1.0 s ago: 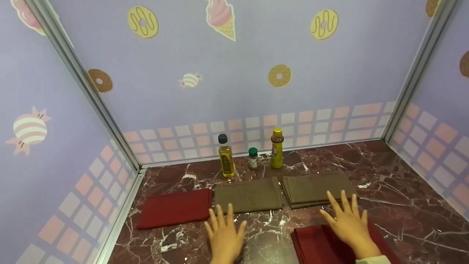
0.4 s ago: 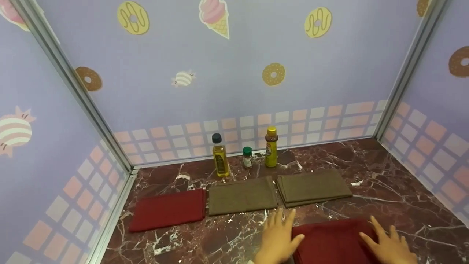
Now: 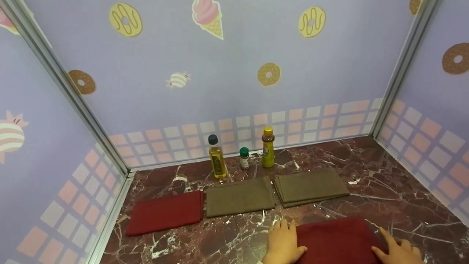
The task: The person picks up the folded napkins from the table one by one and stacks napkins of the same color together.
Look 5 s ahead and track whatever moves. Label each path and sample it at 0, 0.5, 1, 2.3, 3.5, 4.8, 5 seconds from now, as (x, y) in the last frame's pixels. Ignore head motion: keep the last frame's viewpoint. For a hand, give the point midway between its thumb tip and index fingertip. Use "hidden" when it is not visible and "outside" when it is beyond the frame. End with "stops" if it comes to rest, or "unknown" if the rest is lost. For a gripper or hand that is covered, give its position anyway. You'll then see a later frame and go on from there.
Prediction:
folded red napkin: (337, 241) (333, 242) (297, 233) (212, 227) (175, 211) (167, 211) (166, 211)
left hand: (297, 229) (290, 235) (260, 217) (177, 221) (143, 214) (137, 213) (139, 215)
right hand: (370, 235) (360, 238) (329, 233) (243, 224) (203, 212) (191, 217) (192, 218)

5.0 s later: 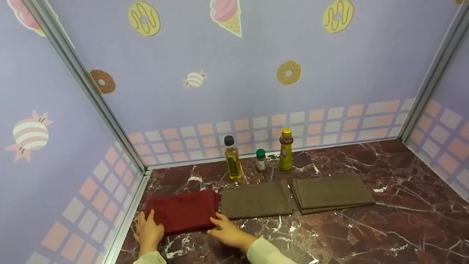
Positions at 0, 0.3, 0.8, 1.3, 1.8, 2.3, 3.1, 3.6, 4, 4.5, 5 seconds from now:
folded olive napkin: (256, 200) (256, 200) (256, 200) (256, 200) (256, 199) (257, 200) (259, 200) (282, 190) (302, 185) (321, 185) (331, 188)
left hand: (154, 214) (161, 205) (213, 195) (233, 199) (236, 204) (236, 206) (236, 206) (260, 196) (277, 193) (295, 193) (302, 195)
right hand: (207, 221) (218, 212) (257, 192) (273, 195) (274, 197) (274, 197) (284, 192) (310, 182) (331, 177) (352, 176) (363, 182)

